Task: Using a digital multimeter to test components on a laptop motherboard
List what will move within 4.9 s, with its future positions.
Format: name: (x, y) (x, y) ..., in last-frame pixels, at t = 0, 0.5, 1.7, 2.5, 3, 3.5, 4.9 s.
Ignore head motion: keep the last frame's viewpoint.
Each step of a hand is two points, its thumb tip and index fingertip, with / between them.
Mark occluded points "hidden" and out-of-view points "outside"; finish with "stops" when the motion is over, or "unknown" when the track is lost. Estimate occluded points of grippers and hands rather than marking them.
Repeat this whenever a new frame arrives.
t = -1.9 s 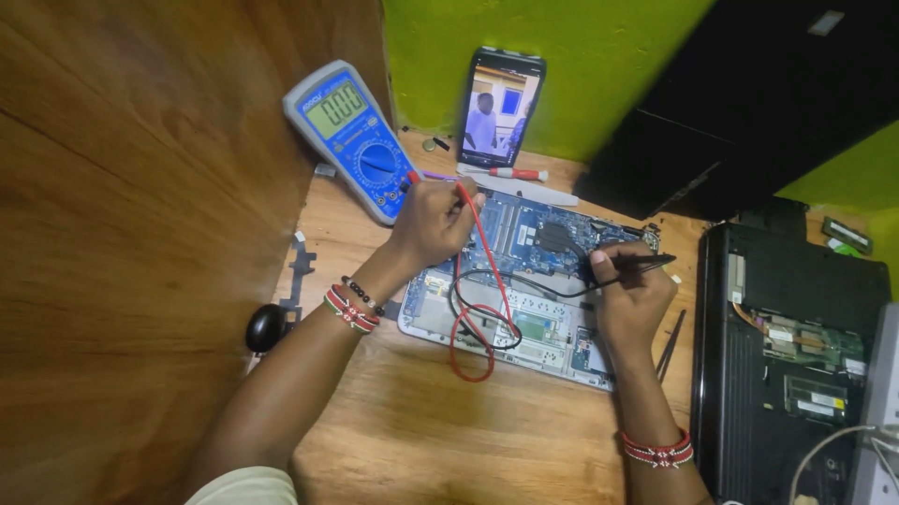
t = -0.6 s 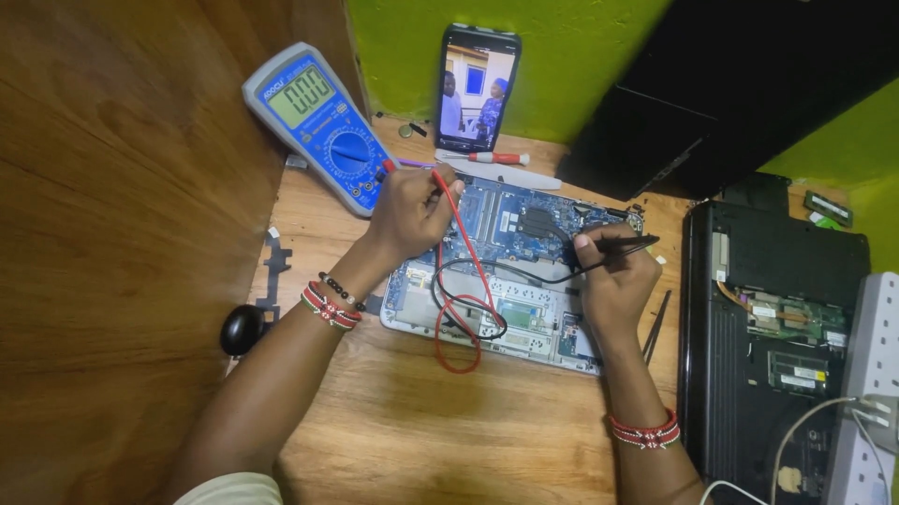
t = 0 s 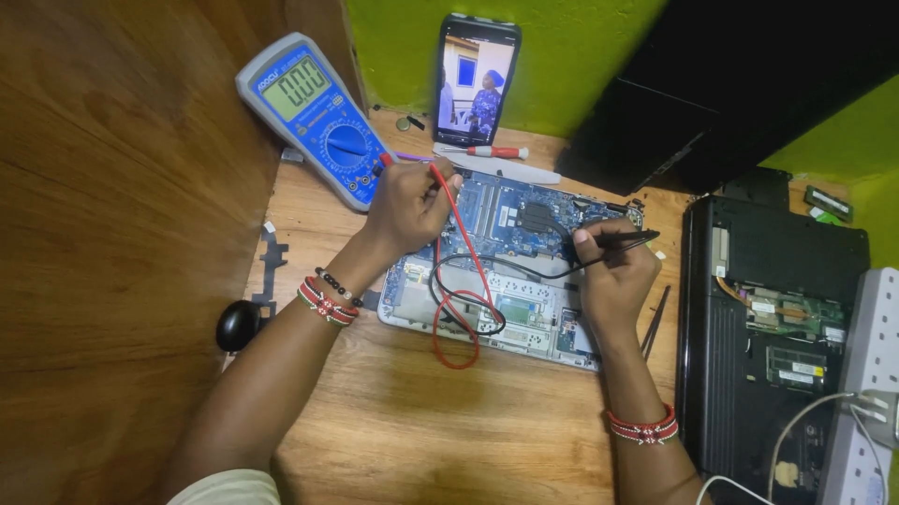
right hand: (577, 225)/(583, 236) (578, 225)/(581, 234) (577, 225)/(582, 234) (599, 223)/(608, 221) (587, 223)/(595, 226) stops

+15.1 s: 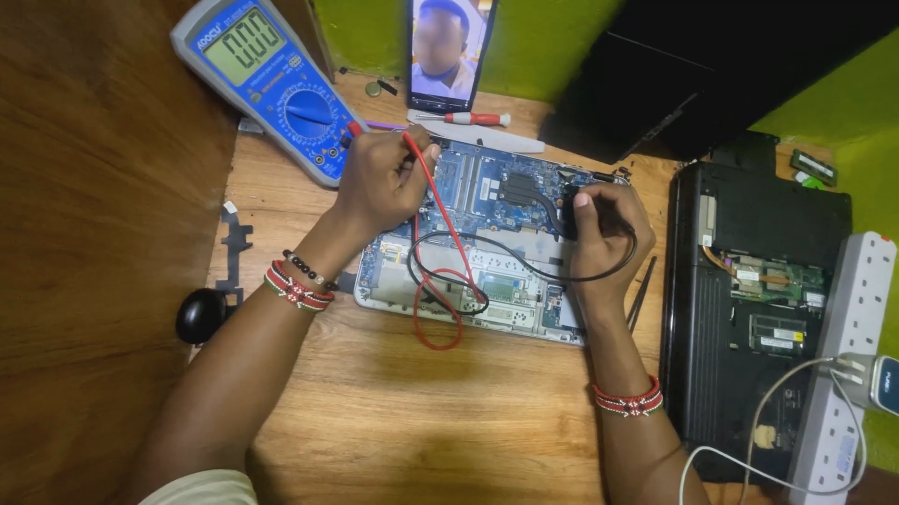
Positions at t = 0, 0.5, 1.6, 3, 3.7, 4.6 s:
black multimeter probe: (601, 206) (607, 205) (602, 207) (601, 199) (610, 180) (604, 179)
red multimeter probe: (410, 142) (409, 142) (413, 140) (451, 143) (416, 136) (418, 134)
left hand: (436, 151)/(421, 171) (436, 151)/(421, 169) (440, 152)/(421, 169) (468, 159)/(450, 171) (446, 146)/(428, 164) (444, 149)/(428, 166)
right hand: (578, 191)/(578, 193) (582, 190)/(582, 191) (577, 191)/(579, 193) (575, 190)/(585, 187) (579, 157)/(592, 168) (573, 156)/(584, 167)

